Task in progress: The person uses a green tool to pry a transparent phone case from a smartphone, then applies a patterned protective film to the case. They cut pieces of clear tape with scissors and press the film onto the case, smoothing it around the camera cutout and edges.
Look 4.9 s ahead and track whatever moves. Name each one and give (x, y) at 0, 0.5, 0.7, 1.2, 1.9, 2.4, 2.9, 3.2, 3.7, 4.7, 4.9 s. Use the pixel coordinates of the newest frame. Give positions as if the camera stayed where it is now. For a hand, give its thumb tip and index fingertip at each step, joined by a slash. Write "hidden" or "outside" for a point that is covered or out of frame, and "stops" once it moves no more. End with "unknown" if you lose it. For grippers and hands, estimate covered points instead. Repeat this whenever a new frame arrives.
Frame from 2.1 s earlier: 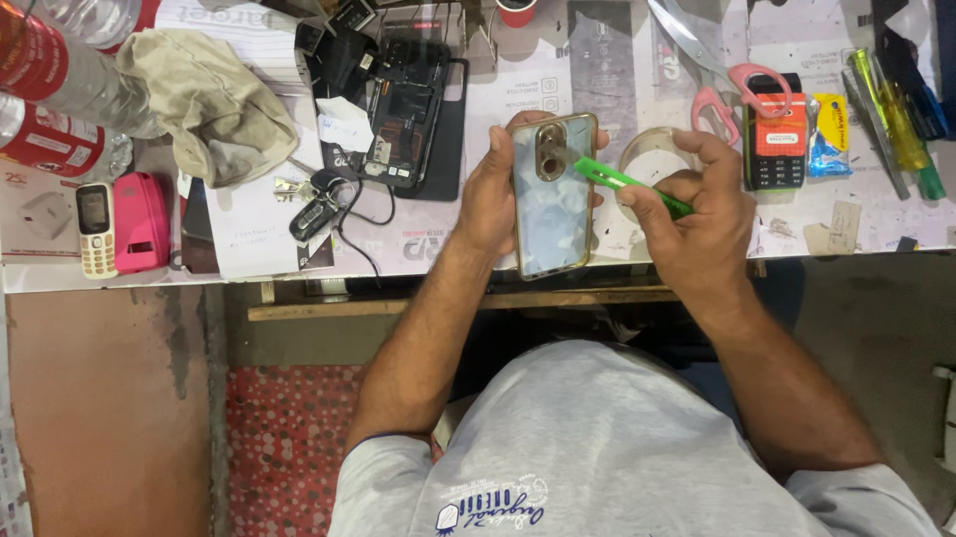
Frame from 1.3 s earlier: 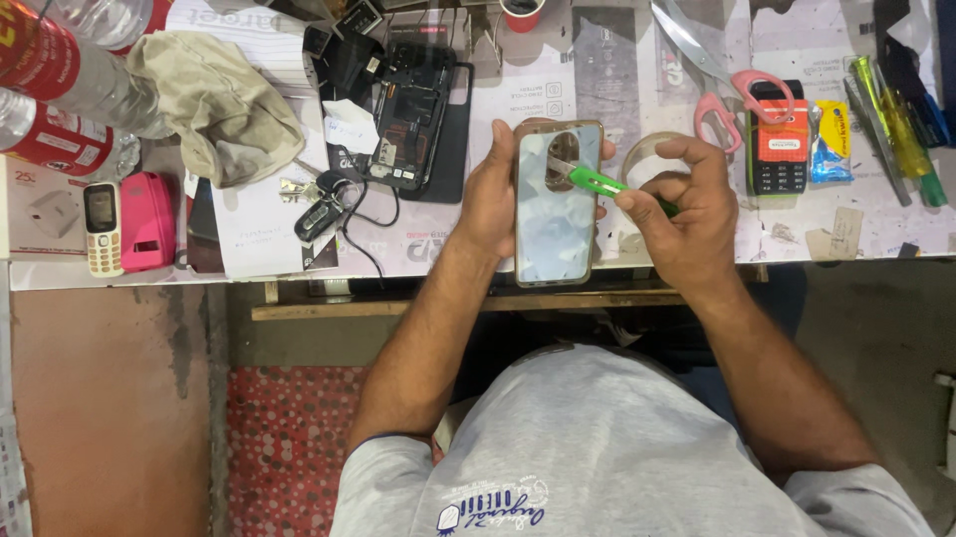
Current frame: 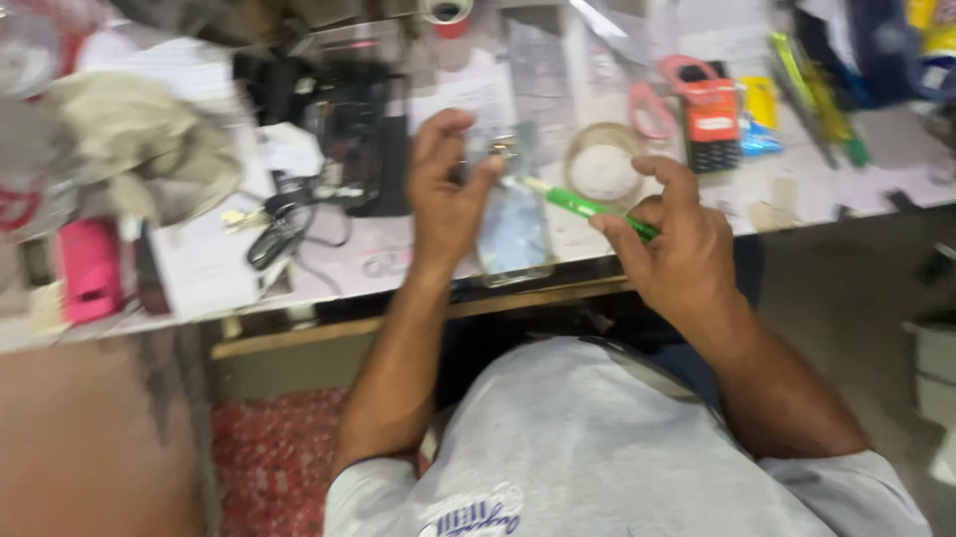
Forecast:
green utility knife: (590, 210) (829, 110) (831, 121) stops
smartphone in gold transparent case: (512, 209) (512, 209) (512, 209) (512, 209) (467, 172) (436, 140) stops
blue patterned film: (512, 212) (519, 198) (514, 188) (491, 163) (334, 186) (531, 242) (553, 235) (565, 264) (559, 274) stops
roll of clear tape: (603, 163) (603, 163) (603, 163) (603, 163) (603, 163) (615, 145) (619, 109) stops
left hand: (493, 154)/(482, 134) (501, 147)/(492, 138) (500, 136)/(494, 125) (479, 143)/(484, 133) (264, 166)/(282, 154) (498, 178)/(512, 180) (532, 193)/(528, 189) (539, 219)/(533, 207) (540, 238)/(532, 225) stops
right hand: (593, 212)/(640, 149) (840, 153)/(923, 88) (678, 227)/(743, 163) (512, 271)/(563, 167) (504, 171)/(502, 72) (619, 197)/(611, 132) (637, 185)/(639, 138) (646, 206)/(633, 188) (618, 210)/(610, 200) (608, 213)/(607, 206) (606, 208)/(606, 204)

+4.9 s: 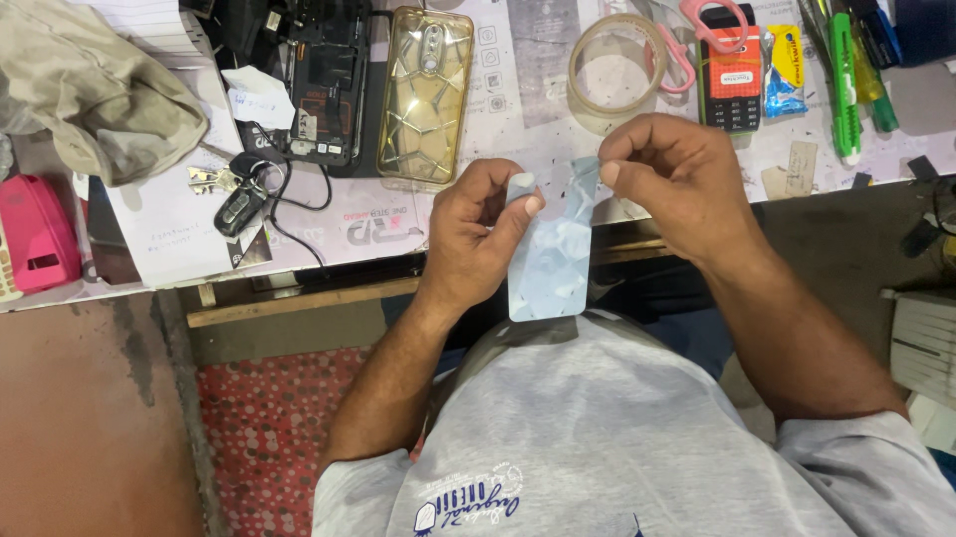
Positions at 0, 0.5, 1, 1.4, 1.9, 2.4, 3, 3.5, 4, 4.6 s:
blue patterned film: (551, 245) (556, 239) (564, 238) (577, 240) (580, 224) (574, 225) (575, 228) (585, 225) (598, 232) (598, 236)
left hand: (537, 201)/(528, 187) (541, 200)/(533, 186) (549, 206)/(539, 188) (568, 193)/(567, 179) (564, 183)/(563, 173) (566, 185)/(568, 178) (570, 187)/(569, 178) (575, 184)/(574, 175) (590, 177)/(582, 134) (574, 155)/(555, 107)
right hand: (607, 173)/(607, 168) (610, 169)/(608, 161) (613, 168)/(611, 163) (603, 173)/(602, 169) (605, 178)/(605, 173) (596, 182)/(604, 178) (596, 178)/(603, 173) (594, 180)/(606, 162) (594, 188)/(607, 173) (600, 202)/(605, 183)

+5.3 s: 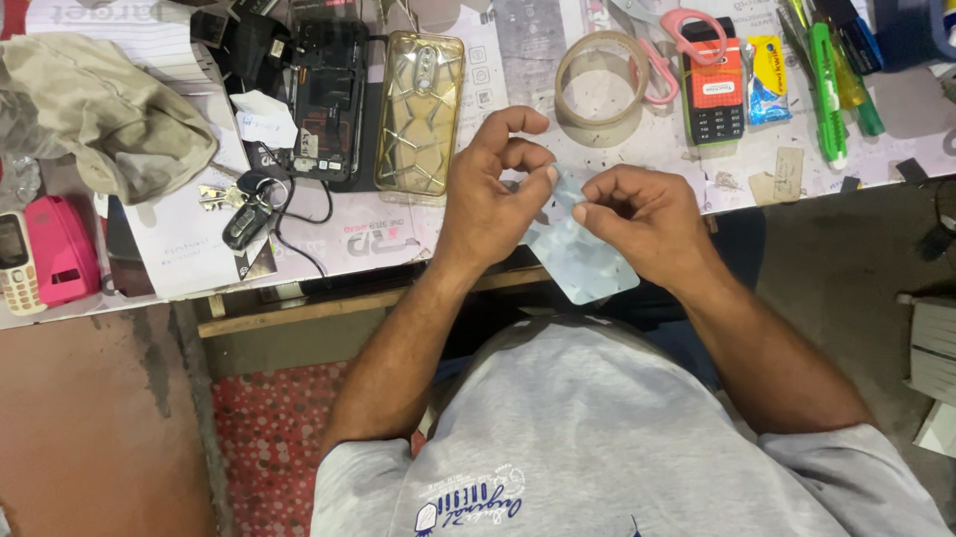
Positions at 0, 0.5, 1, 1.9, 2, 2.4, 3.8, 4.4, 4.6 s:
blue patterned film: (575, 243) (578, 238) (562, 192) (443, 187) (440, 190) (443, 175) stops
roll of clear tape: (600, 82) (600, 82) (600, 82) (600, 82) (600, 82) (600, 82) (612, 175) stops
left hand: (551, 174)/(544, 122) (519, 170)/(514, 107) (492, 202)/(474, 146) (416, 203)/(374, 172) (415, 204)/(374, 173) (431, 221)/(404, 191) (549, 218)/(547, 198) (562, 216)/(555, 215) (560, 210)/(554, 215)
right hand: (579, 213)/(581, 209) (591, 206)/(591, 201) (604, 177)/(610, 168) (464, 160)/(492, 140) (471, 168)/(502, 150) (601, 152)/(600, 123) (623, 227)/(649, 192) (609, 225)/(621, 200) (609, 225)/(621, 200)

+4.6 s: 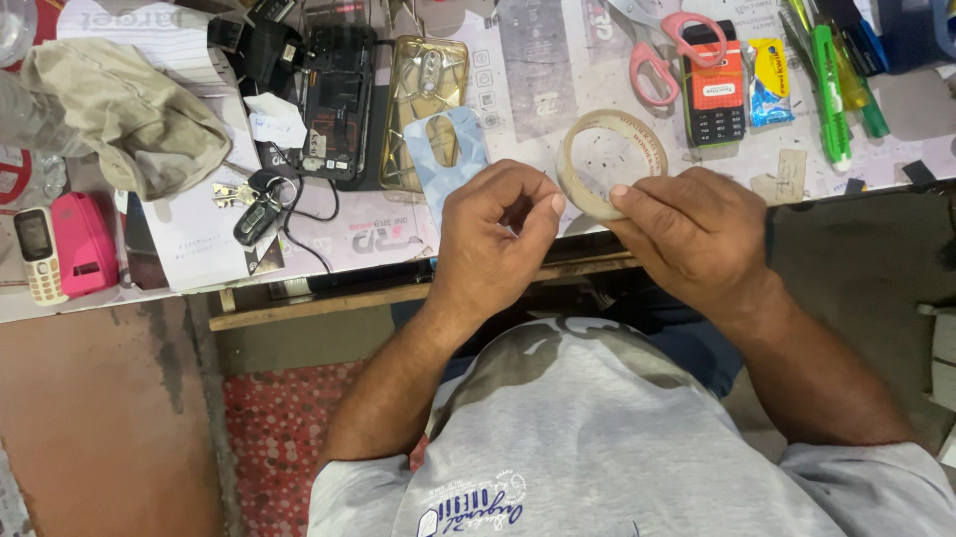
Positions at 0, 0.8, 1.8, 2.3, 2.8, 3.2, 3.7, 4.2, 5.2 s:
roll of clear tape: (612, 164) (594, 182) (587, 115) (607, 121) (611, 79) (629, 105) (633, 109) (606, 114) (570, 74)
pink-handled scissors: (656, 31) (656, 31) (758, 90) (690, 86) (609, 216) (607, 194) (608, 190) (647, 194) (687, 38)
left hand: (557, 201)/(551, 206) (541, 163)/(562, 168) (515, 113)/(540, 124) (531, 120)/(554, 128) (538, 96)/(552, 105) (558, 115)/(570, 128) (563, 112)/(582, 120) (532, 121)/(551, 117) (513, 125)/(534, 115)
right hand: (607, 218)/(617, 191) (621, 201)/(627, 167) (720, 150)/(746, 61) (676, 112)/(699, 67) (639, 254)/(608, 242) (634, 226)/(603, 218) (634, 218)/(604, 213) (657, 235)/(637, 209) (536, 133)/(559, 124)

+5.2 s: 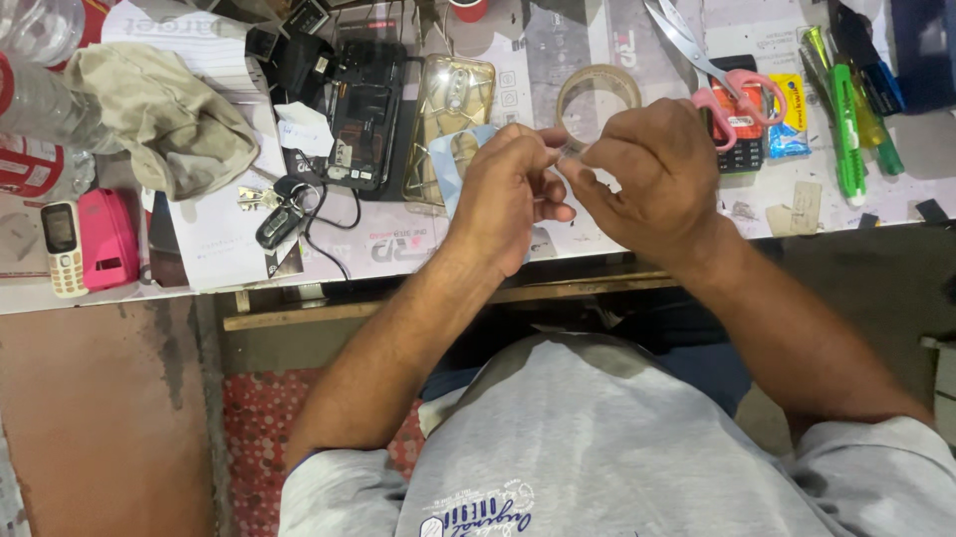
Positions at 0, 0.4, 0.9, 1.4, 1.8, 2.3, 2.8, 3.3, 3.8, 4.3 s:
blue patterned film: (453, 176) (453, 176) (486, 200) (488, 201) (490, 196) (513, 235) stops
left hand: (541, 150)/(561, 141) (542, 154)/(550, 154) (462, 189)/(424, 180) (468, 191)/(415, 160) (450, 170)/(450, 151) (487, 186)/(497, 180) (491, 191)/(497, 181) (489, 198)/(498, 175) (497, 195)/(505, 186) (495, 192)/(506, 170)
right hand: (566, 160)/(591, 154) (567, 158)/(569, 153) (562, 156)/(561, 139) (511, 188)/(524, 95) (543, 152)/(536, 133) (507, 166)/(502, 154) (501, 166)/(496, 157) (503, 170)/(498, 158) (505, 169)/(500, 155) (510, 157)/(501, 119)

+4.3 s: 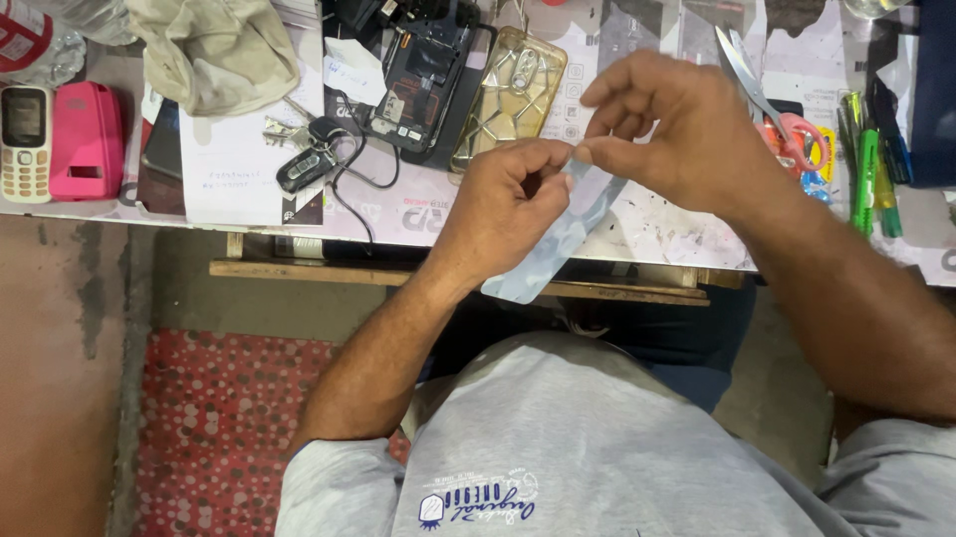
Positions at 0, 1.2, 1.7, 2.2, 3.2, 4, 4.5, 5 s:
blue patterned film: (559, 234) (511, 114) (524, 103) (528, 115) (551, 109) stops
roll of clear tape: (656, 122) (656, 122) (656, 122) (656, 122) (665, 118) (677, 203) (694, 191) (681, 191)
left hand: (566, 183)/(579, 163) (489, 88)/(471, 66) (501, 70)/(489, 62) (508, 83)/(492, 55) (590, 157)/(574, 129) (629, 213)/(638, 171) (630, 218)/(638, 196) (625, 210)/(625, 201)
right hand: (590, 151)/(592, 111) (644, 181)/(650, 125) (638, 204)/(640, 163) (670, 194)/(682, 154) (661, 172)/(664, 167) (709, 227)/(733, 193) (680, 239)/(713, 211) (670, 242)/(701, 215)

